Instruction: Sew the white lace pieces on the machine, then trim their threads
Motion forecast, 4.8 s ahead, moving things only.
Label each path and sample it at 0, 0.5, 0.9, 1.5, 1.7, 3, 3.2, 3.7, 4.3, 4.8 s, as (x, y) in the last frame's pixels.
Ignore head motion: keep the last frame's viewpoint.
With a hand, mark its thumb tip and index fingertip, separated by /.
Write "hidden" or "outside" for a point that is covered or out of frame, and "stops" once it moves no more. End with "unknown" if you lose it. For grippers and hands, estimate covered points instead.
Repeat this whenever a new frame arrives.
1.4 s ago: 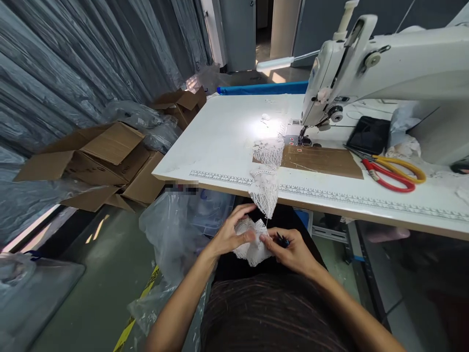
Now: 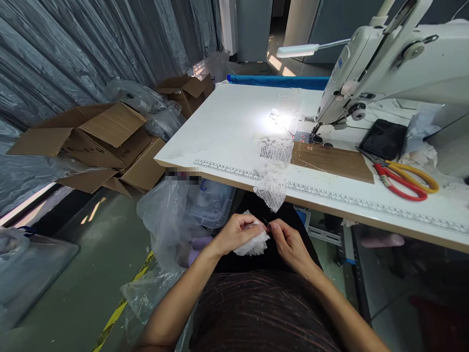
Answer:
small blue-handled thread snips: (267, 227) (289, 215) (272, 274) (263, 208) (264, 213) (289, 245) (271, 216) (264, 214) (289, 212) (271, 268)
chain of sewn white lace pieces: (272, 182) (271, 182) (263, 180) (261, 177) (262, 177) (264, 178) (263, 180) (264, 180) (264, 179) (265, 173)
left hand: (267, 230)/(267, 236) (259, 226)/(258, 211) (260, 224)/(266, 216) (266, 214)/(264, 219) (265, 214)/(262, 220) (264, 227)/(264, 220) (267, 225)/(265, 223) (264, 219)/(263, 221) (254, 227)/(255, 215) (226, 204)/(265, 207)
right hand: (272, 227)/(269, 240) (272, 213)/(270, 216) (260, 279)/(255, 284) (267, 209)/(267, 224) (267, 212)/(268, 226) (270, 246)/(264, 251) (280, 217)/(267, 226) (269, 213)/(264, 227) (274, 209)/(269, 209) (255, 272)/(251, 278)

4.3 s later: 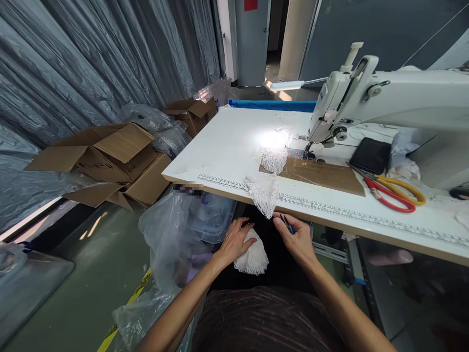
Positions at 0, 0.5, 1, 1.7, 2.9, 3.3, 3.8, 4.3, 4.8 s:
small blue-handled thread snips: (287, 224) (272, 280) (265, 233) (267, 229) (279, 259) (268, 236) (263, 234) (289, 229) (270, 285)
chain of sewn white lace pieces: (263, 192) (263, 187) (259, 196) (261, 193) (268, 197) (268, 199) (271, 197) (271, 196) (264, 193)
left hand: (255, 240)/(256, 228) (228, 215)/(264, 219) (264, 237)/(263, 237) (264, 236)/(261, 241) (268, 235)/(273, 239) (268, 239)/(265, 241) (267, 236)/(261, 243) (256, 241)/(258, 230) (249, 222)/(266, 219)
right hand: (273, 221)/(269, 221) (256, 283)/(252, 290) (271, 230)/(266, 245) (265, 240)/(265, 250) (266, 257)/(261, 261) (273, 233)/(271, 251) (266, 234)/(271, 251) (277, 224)/(273, 220) (256, 287)/(255, 296)

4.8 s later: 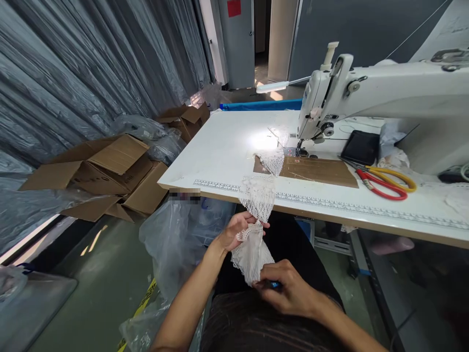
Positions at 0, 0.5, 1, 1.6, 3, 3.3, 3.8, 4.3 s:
small blue-handled thread snips: (272, 285) (263, 232) (259, 228) (282, 221) (260, 227) (260, 230) (276, 237) (273, 245)
chain of sewn white lace pieces: (259, 194) (256, 199) (257, 193) (257, 193) (258, 196) (258, 194) (258, 194) (252, 206)
left hand: (246, 224)/(264, 219) (261, 233)/(261, 235) (261, 232)/(258, 239) (258, 247)/(255, 227) (260, 230)/(259, 234) (261, 232)/(260, 237) (257, 238)/(258, 233) (237, 221)/(256, 217)
right hand: (258, 287)/(259, 297) (266, 228)/(265, 243) (262, 231)/(268, 244) (268, 219)/(266, 218) (262, 226)/(263, 239) (262, 229)/(265, 243) (263, 238)/(268, 242) (255, 245)/(261, 257)

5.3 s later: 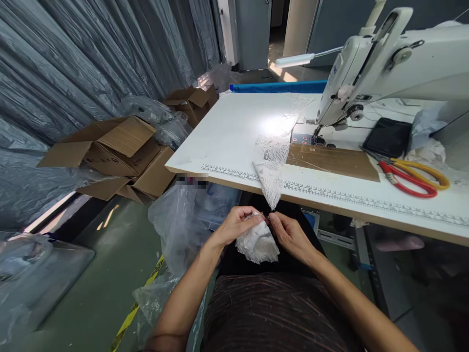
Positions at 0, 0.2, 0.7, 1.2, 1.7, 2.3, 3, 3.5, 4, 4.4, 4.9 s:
small blue-handled thread snips: (266, 217) (264, 217) (288, 208) (274, 271) (269, 217) (267, 214) (284, 220) (286, 247) (266, 213) (266, 216) (280, 235)
chain of sewn white lace pieces: (270, 180) (270, 180) (269, 180) (264, 182) (261, 184) (262, 180) (261, 189) (273, 179) stops
left hand: (267, 220)/(264, 224) (267, 222)/(263, 227) (263, 232)/(262, 214) (256, 211)/(268, 207) (267, 219)/(264, 222) (268, 217)/(265, 224) (252, 217)/(266, 206) (269, 229)/(268, 219) (266, 220)/(267, 224) (267, 220)/(264, 226) (270, 220)/(264, 209)
right hand: (268, 216)/(269, 230) (267, 218)/(271, 232) (273, 208)/(271, 207) (265, 275)/(261, 281) (272, 215)/(268, 227) (270, 217)/(271, 229) (265, 219)/(264, 225) (273, 252)/(270, 251) (268, 213)/(269, 228) (267, 217)/(271, 231) (271, 238)/(276, 241)

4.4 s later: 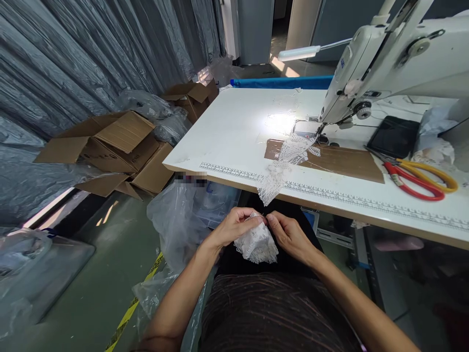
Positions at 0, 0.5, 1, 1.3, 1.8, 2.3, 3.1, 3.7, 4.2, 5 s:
small blue-handled thread snips: (265, 217) (279, 236) (290, 226) (282, 241) (276, 238) (261, 229) (280, 236) (287, 229) (286, 240) (258, 217)
stack of white lace pieces: (256, 242) (256, 243) (256, 243) (256, 244) (259, 252) (257, 250) (255, 244) (262, 246) (259, 247) (255, 243)
chain of sewn white lace pieces: (273, 179) (273, 179) (285, 171) (283, 187) (280, 197) (277, 196) (277, 188) (271, 173) (259, 184) (259, 181)
left hand: (266, 221)/(264, 227) (270, 221)/(263, 209) (270, 233)/(271, 249) (254, 228)/(255, 220) (270, 239)/(265, 236) (261, 233)/(259, 238) (262, 216)/(252, 199) (271, 235)/(268, 228) (266, 232)/(263, 229) (260, 218)/(257, 225)
right hand: (267, 218)/(270, 232) (270, 239)/(276, 241) (277, 223)/(271, 220) (265, 240)/(268, 248) (276, 242)/(273, 249) (262, 230)/(267, 242) (270, 241)/(275, 241) (275, 228)/(273, 228) (271, 239)/(267, 243) (260, 215)/(265, 230)

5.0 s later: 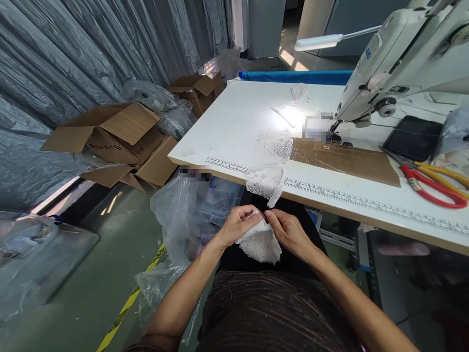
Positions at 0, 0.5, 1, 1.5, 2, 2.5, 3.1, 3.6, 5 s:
small blue-handled thread snips: (265, 215) (289, 234) (298, 221) (293, 250) (274, 217) (272, 220) (293, 210) (279, 285) (266, 213)
stack of white lace pieces: (260, 242) (261, 247) (258, 238) (268, 252) (263, 248) (263, 249) (262, 249) (259, 248) (259, 244)
chain of sewn white lace pieces: (266, 179) (266, 179) (282, 178) (267, 187) (266, 185) (268, 179) (270, 176) (266, 172) (265, 170)
left hand: (267, 217)/(263, 223) (273, 219)/(267, 208) (287, 247)/(281, 240) (280, 236)/(279, 234) (276, 226)/(275, 229) (274, 226)/(270, 232) (268, 243)/(268, 220) (257, 222)/(272, 208) (265, 215)/(263, 220)
right hand: (267, 214)/(271, 230) (276, 232)/(279, 234) (285, 218)/(284, 215) (279, 249)/(274, 253) (275, 216)/(278, 232) (273, 222)/(276, 236) (278, 208)/(275, 207) (269, 290)/(271, 297) (271, 211)/(267, 225)

